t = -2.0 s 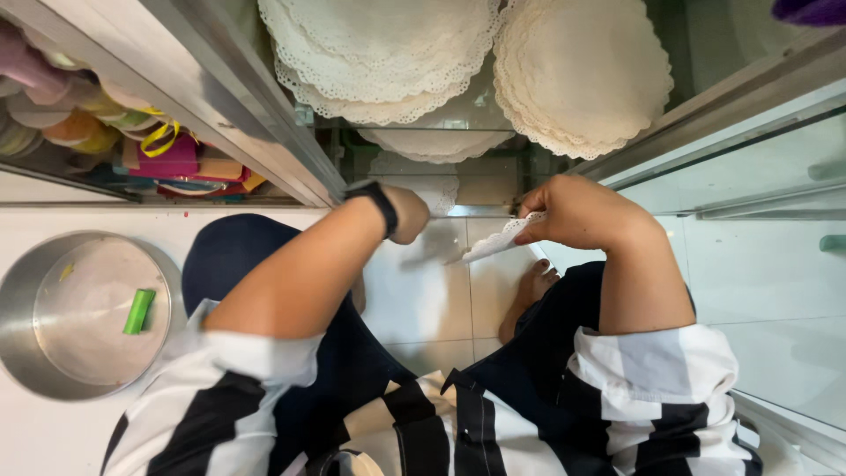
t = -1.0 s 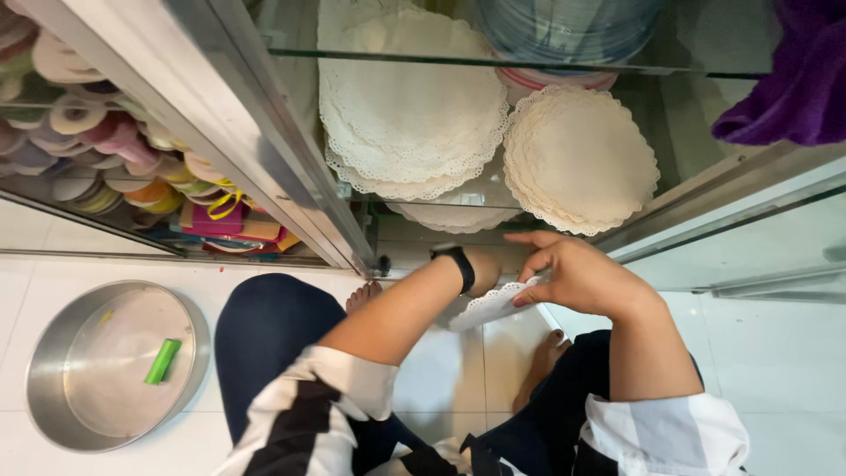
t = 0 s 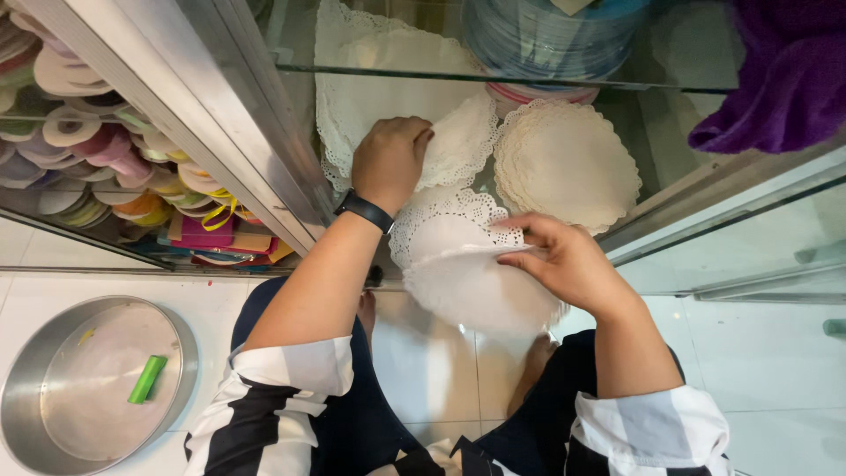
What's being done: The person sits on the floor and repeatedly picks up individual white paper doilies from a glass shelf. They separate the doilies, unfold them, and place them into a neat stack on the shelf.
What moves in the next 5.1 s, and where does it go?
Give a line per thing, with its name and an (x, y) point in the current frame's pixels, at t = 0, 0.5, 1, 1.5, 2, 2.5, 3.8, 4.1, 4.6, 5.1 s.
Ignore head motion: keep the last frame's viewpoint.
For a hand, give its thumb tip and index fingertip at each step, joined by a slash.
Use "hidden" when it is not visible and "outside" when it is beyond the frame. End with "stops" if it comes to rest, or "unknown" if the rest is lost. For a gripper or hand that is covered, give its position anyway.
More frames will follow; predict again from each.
bunch of white paper doilies: (476, 271) (465, 253) (501, 204) (524, 246) (533, 114) (569, 147) hidden hidden hidden hidden
bunch of white paper doilies: hidden hidden hidden hidden hidden hidden (453, 112) (453, 112) (423, 112) (474, 146)
left hand: (429, 138)/(433, 135) (435, 141)/(445, 139) (392, 135)/(465, 131) (465, 205)/(472, 179) (461, 192)/(447, 160) (484, 187)/(466, 151) unknown
right hand: (504, 268)/(501, 234) (507, 255)/(500, 250) (561, 204)/(575, 194) (626, 192)/(574, 163) (620, 193)/(560, 168) (617, 191)/(559, 171) (571, 191)/(549, 183) (551, 204)/(554, 189) (537, 211)/(532, 197) (562, 196)/(520, 192)

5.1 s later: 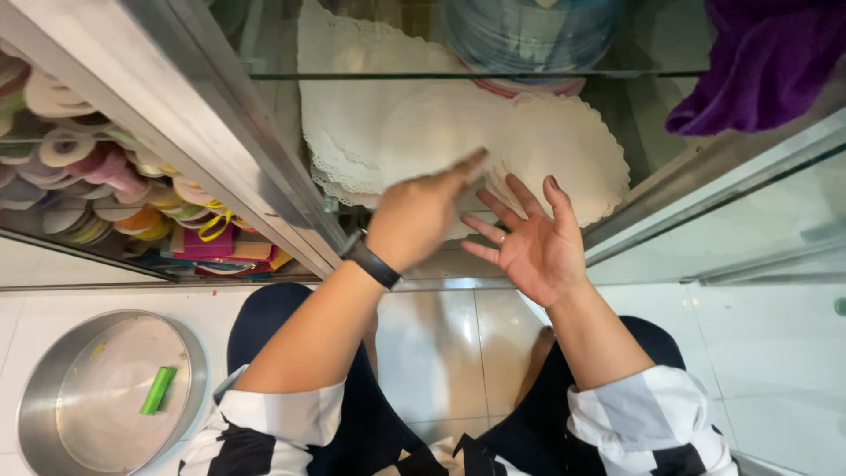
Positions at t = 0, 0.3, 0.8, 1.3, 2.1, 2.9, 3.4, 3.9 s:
bunch of white paper doilies: (452, 148) (500, 177) (562, 160) (536, 177) (539, 184) (509, 192) (511, 215) (480, 309)
left hand: (456, 200)/(482, 165) (450, 174)/(457, 142) (418, 155)/(422, 136) (502, 216)/(505, 200) (472, 186)/(482, 180) (457, 190)/(439, 172) (472, 241)/(457, 208) (446, 340)/(470, 327)
right hand: (548, 192)/(509, 190) (520, 223)/(530, 203) (577, 217)/(594, 196) (548, 228)/(550, 215) (573, 202)/(546, 193) (526, 245)/(537, 214) (534, 245)/(550, 223) (590, 264)/(504, 248)

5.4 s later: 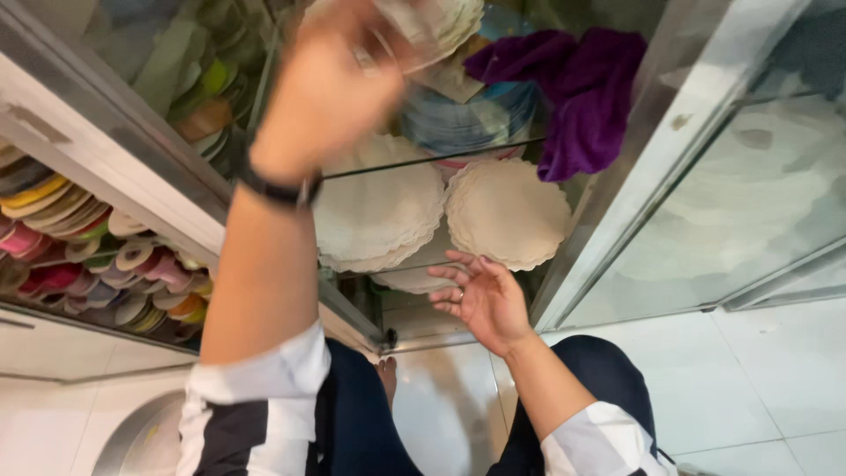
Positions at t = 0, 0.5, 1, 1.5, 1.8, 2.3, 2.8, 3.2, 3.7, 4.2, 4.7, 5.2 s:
bunch of white paper doilies: (423, 26) (392, 62) (392, 62) (392, 62) (392, 62) (392, 62) (392, 62) hidden hidden hidden hidden hidden
small white paper doilies: hidden (393, 213) (394, 209) (417, 233) (425, 240) (414, 223) (457, 238) (458, 242) (422, 220) (511, 198) (501, 207) (501, 207)
left hand: (457, 132)/(480, 114) (405, 224)/(385, 190) (401, 223)/(391, 209) (436, 271)/(435, 267) (389, 220)/(362, 194) (372, 226)/(370, 211) (427, 275)/(446, 270) (407, 277)/(435, 272) (395, 230)/(391, 208) (476, 192)/(465, 170) (411, 198)/(411, 173) (411, 212)/(410, 207)
right hand: (481, 267)/(446, 264) (448, 241)/(448, 223) (466, 244)/(451, 232) (462, 247)/(451, 238) (460, 256)/(468, 237) (458, 244)/(463, 225) (524, 222)/(482, 220) (530, 216)/(484, 209) (496, 261)/(477, 259) (509, 269)/(517, 270) (474, 281)/(470, 272) (459, 285)/(454, 274)

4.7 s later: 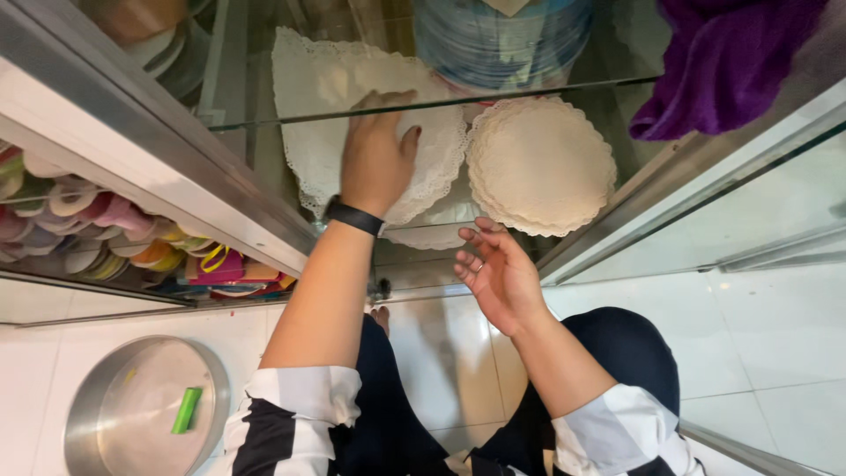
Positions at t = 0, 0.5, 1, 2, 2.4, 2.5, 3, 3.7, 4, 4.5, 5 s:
bunch of white paper doilies: (403, 145) (404, 147) (435, 199) (437, 263) (439, 265) (439, 265) (439, 268) (436, 329) (455, 291) (471, 256) (478, 217)
large white lace doily: hidden hidden hidden hidden hidden hidden hidden (385, 147) (403, 154) (484, 178) (501, 146)
left hand: (419, 139)/(421, 106) (415, 154)/(413, 148) (444, 199)/(454, 206) (420, 182)/(402, 149) (411, 182)/(400, 149) (401, 176)/(399, 154) (441, 230)/(455, 238) (415, 177)/(402, 142) (397, 161)/(400, 158) (407, 168)/(416, 171) (402, 158)/(412, 145)
right hand: (488, 243)/(483, 231) (470, 246)/(464, 232) (500, 218)/(470, 211) (470, 265)/(464, 257) (466, 268)/(458, 257) (466, 263)/(458, 251) (480, 264)/(459, 263) (460, 325)/(452, 313) (475, 290)/(459, 286) (513, 242)/(524, 230) (543, 201)/(559, 195)

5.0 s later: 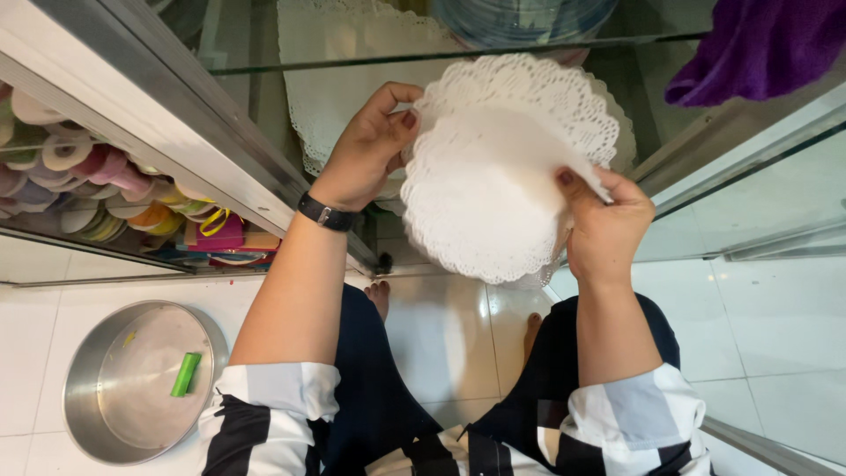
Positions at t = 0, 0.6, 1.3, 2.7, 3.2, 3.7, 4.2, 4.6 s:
bunch of white paper doilies: (489, 196) (543, 137) (541, 160) outside outside hidden hidden hidden
large white lace doily: (522, 119) (419, 94) (392, 107) (392, 107) (392, 107) (402, 112) (420, 145) (432, 178)
left hand: (417, 127)/(426, 115) (368, 95)/(359, 83) (510, 193)/(493, 114) outside (467, 196)/(482, 191) (415, 149)/(419, 131) (459, 200)/(465, 205) (416, 150)/(407, 112)
right hand: (560, 181)/(577, 175) (587, 165)/(609, 159) (561, 191)/(572, 163) (550, 198)/(535, 181) (547, 184)/(550, 165) (525, 195)/(527, 178) (472, 242)/(506, 175) (476, 255)/(468, 220)

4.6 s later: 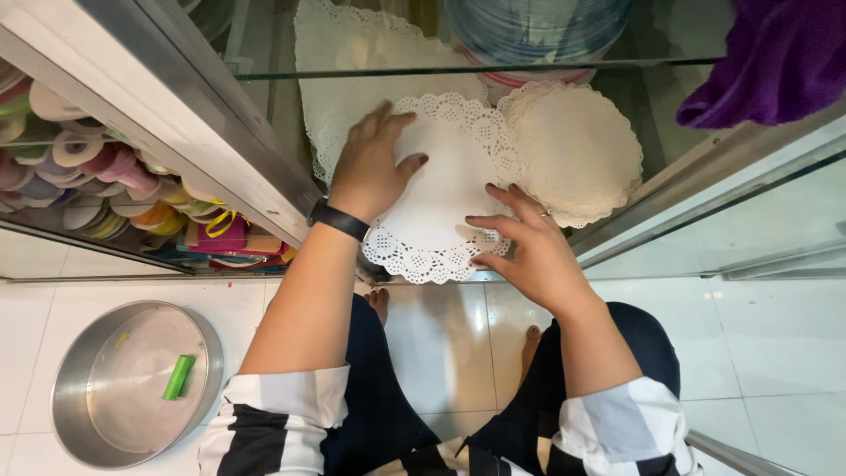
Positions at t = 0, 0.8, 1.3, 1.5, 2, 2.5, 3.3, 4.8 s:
large white lace doily: (436, 189) (429, 271) (433, 286) (427, 282) (429, 284) (438, 299) (427, 273) (441, 284)
large white lace doily: hidden (396, 136) (408, 157) (409, 159) (410, 160) (435, 242) (413, 230) (422, 257)
left hand: (421, 161)/(413, 124) (455, 237)/(476, 212) (407, 149)/(371, 101) (414, 161)/(369, 98) (391, 157)/(396, 99) (452, 261)/(494, 230) (421, 145)/(410, 104) (437, 146)/(435, 142)
right hand: (478, 267)/(471, 232) (477, 256)/(488, 235) (475, 286)/(476, 285) (472, 290)/(469, 291) (473, 282)/(466, 282) (485, 271)/(478, 272) (479, 283)/(493, 205) (483, 276)/(477, 272)

